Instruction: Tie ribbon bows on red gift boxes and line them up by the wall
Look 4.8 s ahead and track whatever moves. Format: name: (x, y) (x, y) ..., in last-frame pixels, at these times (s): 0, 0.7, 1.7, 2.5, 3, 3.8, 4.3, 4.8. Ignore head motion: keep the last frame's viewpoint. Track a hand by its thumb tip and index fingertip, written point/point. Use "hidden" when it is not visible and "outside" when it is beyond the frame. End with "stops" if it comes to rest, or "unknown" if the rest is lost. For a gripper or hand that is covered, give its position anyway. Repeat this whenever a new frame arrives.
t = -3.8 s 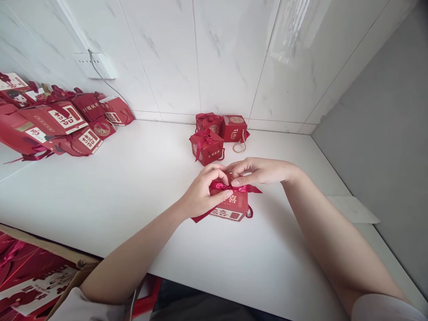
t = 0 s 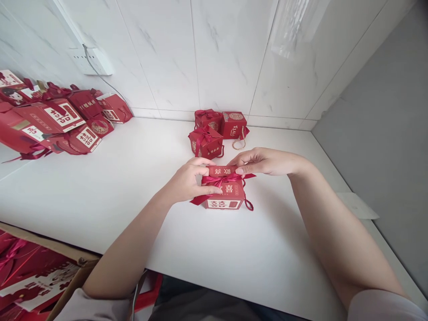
red gift box with ribbon bow and white double-happiness label: (223, 188) (220, 189) (221, 189) (218, 190) (217, 190) (211, 183) (211, 186) (212, 187)
left hand: (221, 191)/(218, 182) (220, 183)/(209, 184) (218, 180)/(218, 181) (214, 172)/(209, 175) (219, 180)/(201, 185) (210, 167)/(199, 180) (203, 169)/(207, 176) (202, 168)/(204, 178)
right hand: (240, 174)/(237, 179) (237, 173)/(236, 179) (238, 180)/(243, 184) (244, 170)/(238, 169) (245, 185)/(243, 184) (234, 211)/(248, 213) (207, 178)/(201, 183) (209, 177)/(206, 182)

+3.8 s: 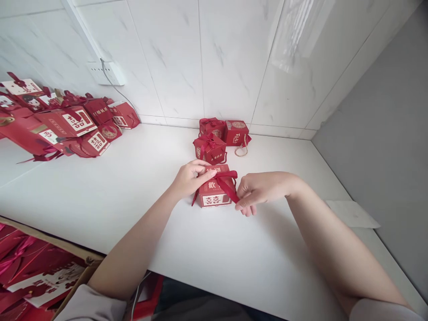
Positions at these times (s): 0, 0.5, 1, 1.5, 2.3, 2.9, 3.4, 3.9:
red gift box with ribbon bow and white double-happiness label: (215, 186) (215, 189) (216, 190) (216, 191) (216, 188) (218, 196) (224, 194) (225, 193)
left hand: (215, 171)/(203, 183) (208, 173)/(211, 180) (207, 172)/(209, 182) (216, 178)/(217, 179) (217, 175)/(217, 184) (220, 188)/(219, 184) (221, 188)/(213, 185) (221, 186)/(209, 183)
right hand: (237, 213)/(251, 217) (212, 182)/(206, 186) (214, 180)/(210, 186) (223, 180)/(228, 188) (214, 205)/(211, 219) (230, 188)/(231, 186) (246, 200)/(252, 190) (243, 196)/(245, 194)

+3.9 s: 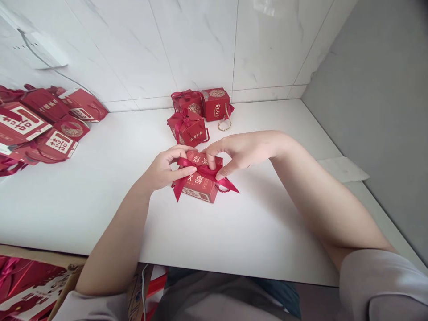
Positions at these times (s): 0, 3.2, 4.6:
red gift box with ribbon bow and white double-happiness label: (201, 177) (193, 169) (192, 162)
left hand: (196, 170)/(184, 170) (179, 158)/(181, 147) (183, 152)/(183, 150)

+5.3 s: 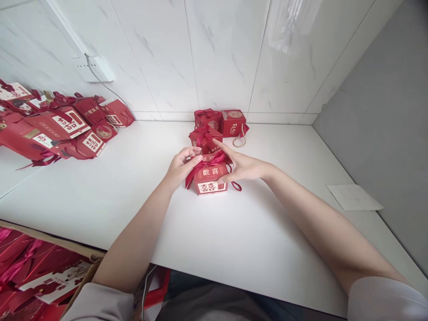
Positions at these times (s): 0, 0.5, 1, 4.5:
red gift box with ribbon bow and white double-happiness label: (211, 174) (210, 170) (216, 158) (222, 163)
left hand: (202, 157)/(194, 164) (202, 186)/(200, 146) (214, 176)/(209, 152) (216, 170)/(218, 154)
right hand: (221, 183)/(214, 138) (226, 186)/(217, 147) (223, 173)/(220, 145) (252, 142)/(253, 128)

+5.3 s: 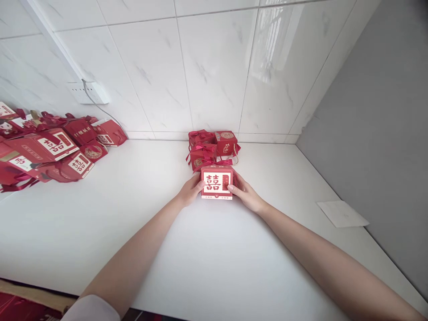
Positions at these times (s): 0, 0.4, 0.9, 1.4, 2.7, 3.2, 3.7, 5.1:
red gift box with ribbon bow and white double-happiness label: (217, 182) (217, 182) (215, 175) (213, 180) (208, 193) (209, 195) (211, 196) (218, 190)
left hand: (205, 180)/(210, 175) (205, 181)/(210, 176) (195, 170)/(207, 180) (207, 183)/(209, 169) (171, 173)/(185, 187) (206, 183)/(210, 183) (209, 187)/(208, 189) (207, 190)/(205, 191)
right hand: (229, 186)/(229, 164) (228, 187)/(225, 169) (227, 195)/(227, 167) (225, 199)/(229, 167) (230, 189)/(232, 167) (232, 189)/(234, 181) (219, 213)/(215, 211) (224, 204)/(216, 200)

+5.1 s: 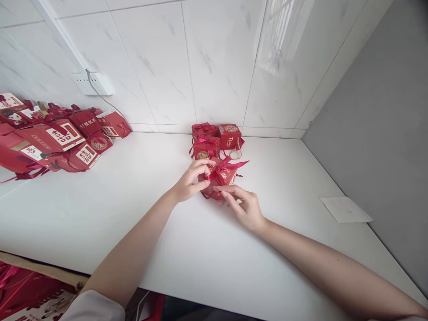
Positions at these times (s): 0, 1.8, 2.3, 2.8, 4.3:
red gift box with ribbon bow and white double-happiness label: (219, 181) (220, 172) (220, 173) (215, 182) (214, 190)
left hand: (209, 181)/(207, 182) (208, 188)/(210, 168) (202, 167)/(200, 158) (207, 174)/(204, 168) (213, 178)/(201, 186)
right hand: (225, 195)/(217, 191) (228, 180)/(234, 176) (240, 171)/(238, 178) (233, 177)/(232, 184) (247, 172)/(240, 174)

